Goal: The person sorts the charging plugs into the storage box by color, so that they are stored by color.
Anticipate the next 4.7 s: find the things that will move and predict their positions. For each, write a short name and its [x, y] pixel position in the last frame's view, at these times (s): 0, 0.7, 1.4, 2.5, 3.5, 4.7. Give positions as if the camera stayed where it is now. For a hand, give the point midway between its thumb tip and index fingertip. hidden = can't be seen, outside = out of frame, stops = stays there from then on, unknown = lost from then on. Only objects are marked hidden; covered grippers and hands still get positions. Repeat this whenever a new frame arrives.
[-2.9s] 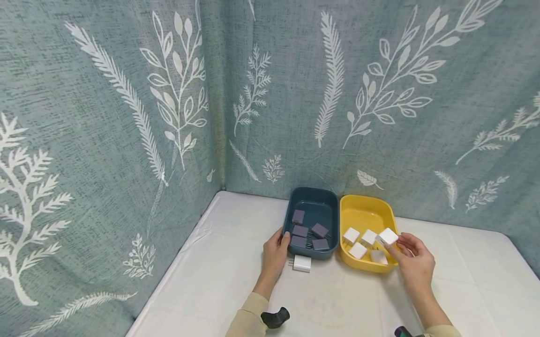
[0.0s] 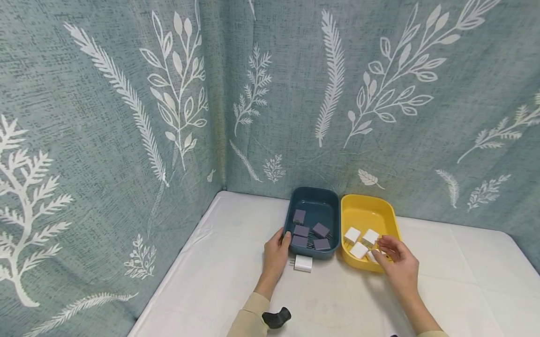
right hand: [363, 241] [356, 246] [345, 251] [323, 259] [305, 263] [297, 266]

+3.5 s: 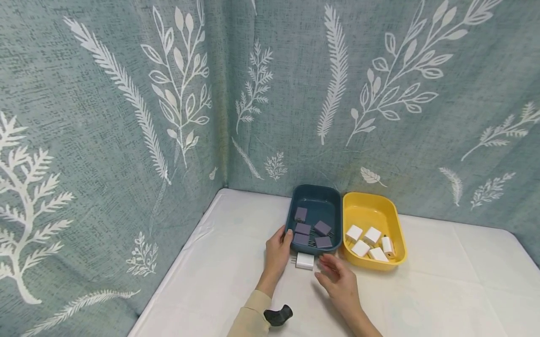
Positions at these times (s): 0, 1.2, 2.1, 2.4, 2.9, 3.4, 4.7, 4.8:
right hand: [307, 261] [299, 264] [296, 264] [296, 262] [296, 260] [296, 262] stops

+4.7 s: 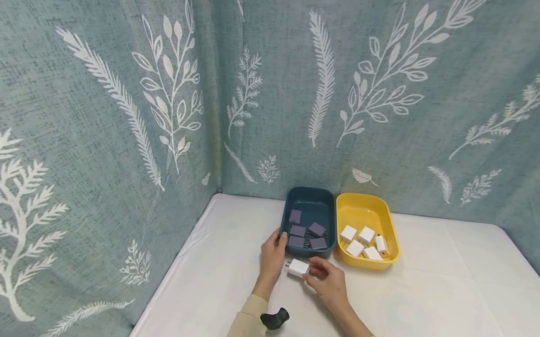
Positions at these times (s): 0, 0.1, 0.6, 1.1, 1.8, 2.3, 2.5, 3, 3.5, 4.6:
white charging plug: [298, 269] [298, 268] [303, 270] [303, 274] [303, 275] [304, 274] [304, 273] [308, 270] [314, 267] [322, 260]
right hand: [295, 264] [295, 265] [299, 266] [299, 270] [293, 273] [296, 272] [297, 271] [301, 269] [307, 267] [314, 260]

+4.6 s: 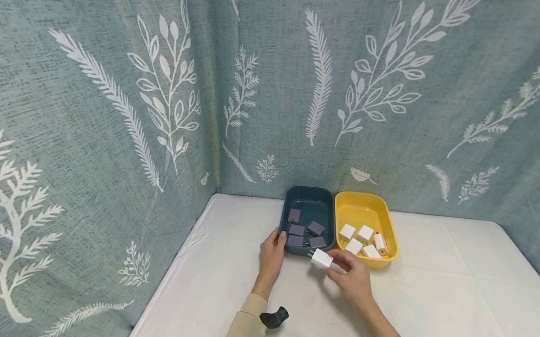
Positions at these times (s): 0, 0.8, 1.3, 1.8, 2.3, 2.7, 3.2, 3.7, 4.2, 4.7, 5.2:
white charging plug: [321, 259] [329, 256] [339, 248] [348, 243] [356, 237] [359, 233] [361, 229] [364, 222] [366, 217] [366, 214] [364, 210]
right hand: [314, 259] [321, 256] [331, 249] [340, 242] [348, 238] [350, 234] [352, 229] [356, 223] [356, 217] [356, 214] [355, 211]

